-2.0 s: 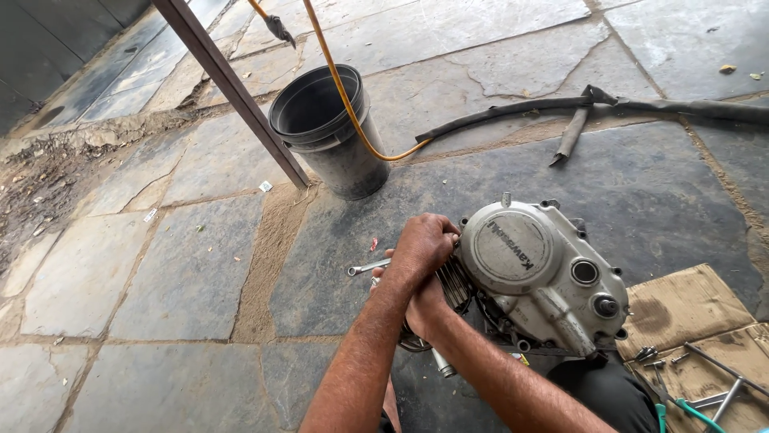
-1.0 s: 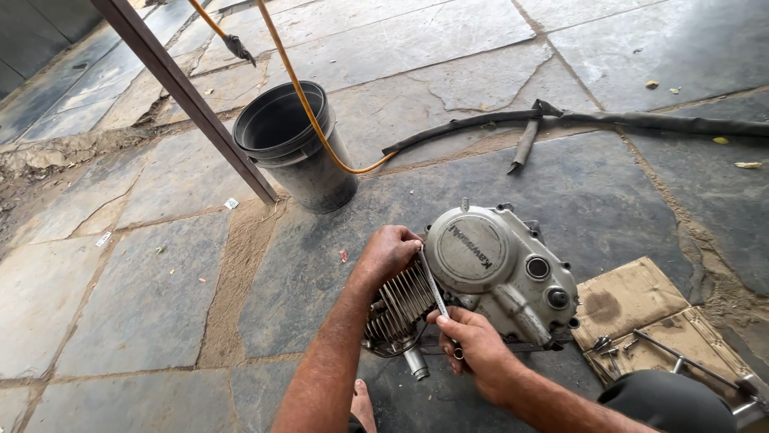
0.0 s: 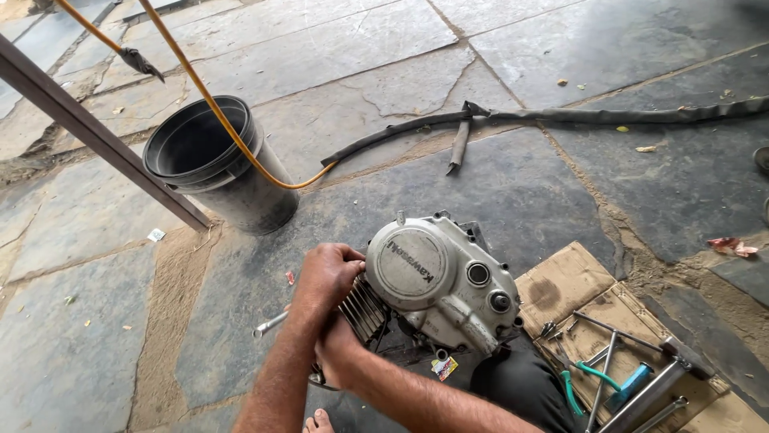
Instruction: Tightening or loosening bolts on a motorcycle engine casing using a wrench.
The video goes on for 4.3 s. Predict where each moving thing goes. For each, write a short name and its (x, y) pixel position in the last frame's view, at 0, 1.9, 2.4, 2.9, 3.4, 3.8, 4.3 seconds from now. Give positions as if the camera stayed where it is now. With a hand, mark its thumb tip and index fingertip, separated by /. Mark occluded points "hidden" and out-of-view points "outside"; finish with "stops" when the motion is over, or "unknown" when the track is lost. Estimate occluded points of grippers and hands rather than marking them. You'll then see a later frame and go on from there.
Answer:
silver ring wrench: (279, 320) (373, 332) (577, 320) (474, 292) (388, 324) (394, 317) (376, 315)
left hand: (365, 264)/(365, 263) (364, 268)/(356, 258) (337, 248)/(335, 241) (353, 275)/(354, 258) (351, 272)/(355, 263) (353, 262)/(352, 264) (351, 261)/(357, 260)
right hand: (317, 296)/(289, 312) (400, 356)/(395, 354) (481, 308)/(458, 307) (427, 330)/(422, 345) (394, 372)/(395, 385) (406, 340)/(396, 368) (386, 342)/(368, 351)

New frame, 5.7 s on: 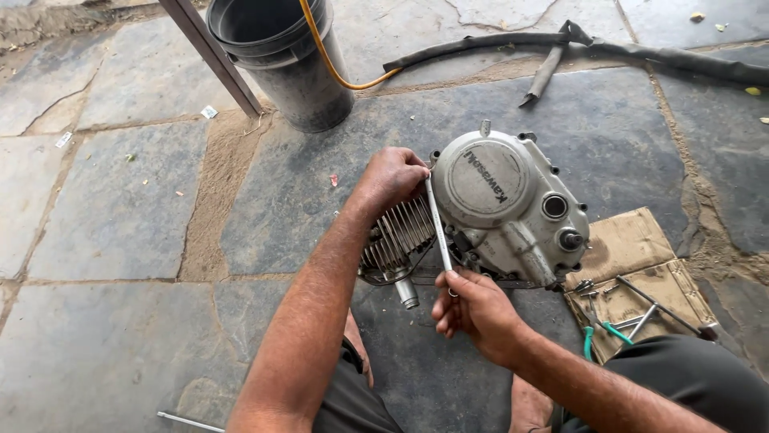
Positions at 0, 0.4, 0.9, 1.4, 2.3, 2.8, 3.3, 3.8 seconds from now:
silver ring wrench: (440, 233) (401, 226) (331, 230) (403, 224) (360, 223) (337, 222) (414, 229) (441, 231)
left hand: (425, 172)/(424, 173) (418, 167)/(416, 157) (422, 173)/(423, 167) (413, 169)/(418, 167) (419, 171)/(420, 167) (428, 171)/(426, 168) stops
right hand: (451, 272)/(440, 286) (385, 271)/(382, 282) (354, 218)/(338, 229) (393, 239)/(381, 253) (358, 253)/(356, 256) (374, 205)/(364, 210) (410, 226)/(396, 239) (444, 265)/(431, 272)

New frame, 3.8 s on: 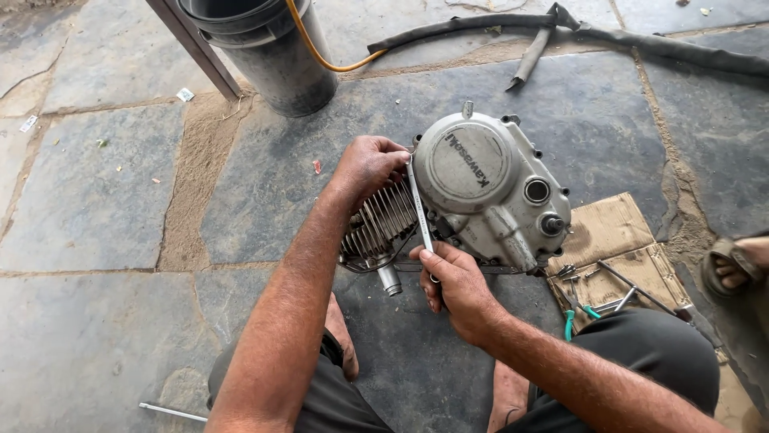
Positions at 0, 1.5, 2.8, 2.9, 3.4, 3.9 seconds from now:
silver ring wrench: (422, 218) (304, 202) (453, 208) (420, 212) (488, 180) (449, 214)
left hand: (405, 157)/(410, 156) (410, 160)/(407, 154) (413, 168)/(411, 160) (411, 172)/(413, 164) (405, 163)/(396, 161) (399, 161)/(404, 159)
right hand: (424, 252)/(411, 259) (347, 178)/(314, 187) (455, 265)/(447, 260) (462, 283)/(450, 278) (486, 227)/(476, 228) (459, 253)/(446, 257)

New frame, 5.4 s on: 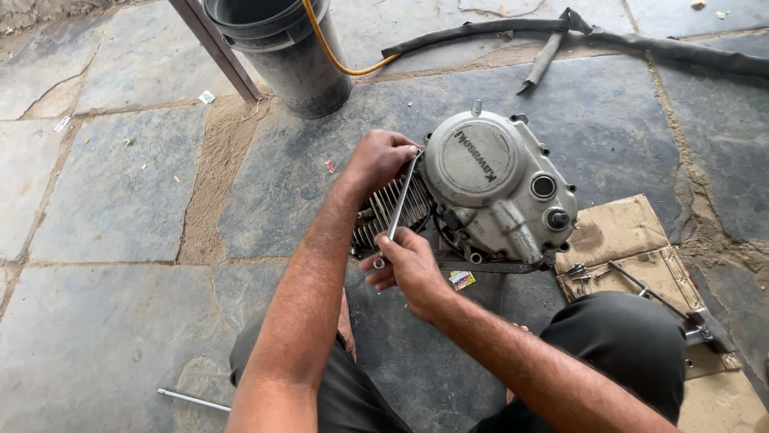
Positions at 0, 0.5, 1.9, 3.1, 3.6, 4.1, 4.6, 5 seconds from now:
silver ring wrench: (399, 208) (391, 204) hidden hidden (407, 206) (464, 192) (459, 191) (458, 193)
right hand: (383, 237)/(375, 240) (368, 229)/(358, 239) (352, 218)/(343, 222) (354, 223)/(353, 228) (398, 222)/(386, 237) (464, 226)/(453, 230) stops

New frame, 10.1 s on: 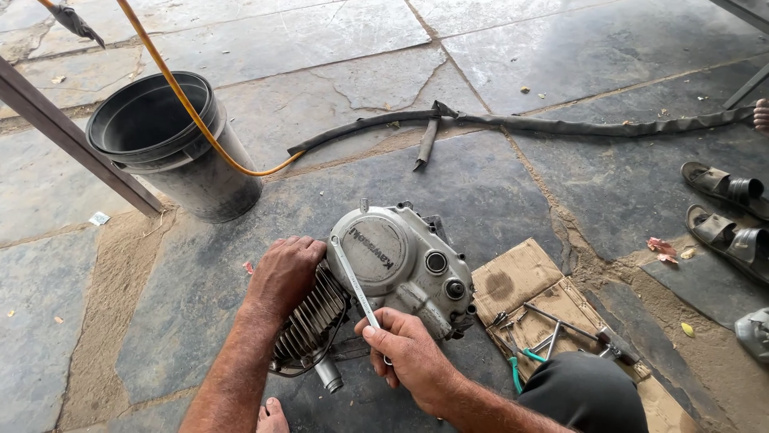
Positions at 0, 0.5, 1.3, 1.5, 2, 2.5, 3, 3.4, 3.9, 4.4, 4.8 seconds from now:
silver ring wrench: (362, 297) (362, 298) (362, 299) (364, 297) (363, 300) (365, 302) (364, 299) (360, 301) (349, 305) stops
right hand: (367, 329)/(359, 334) (369, 330)/(360, 335) (369, 330)/(360, 335) (369, 330)/(360, 334) (368, 330)/(361, 336) (369, 331)/(361, 336) (368, 329)/(361, 335) (365, 330)/(357, 337) (354, 333)/(344, 338) (344, 335)/(335, 340) (346, 334)/(337, 340)

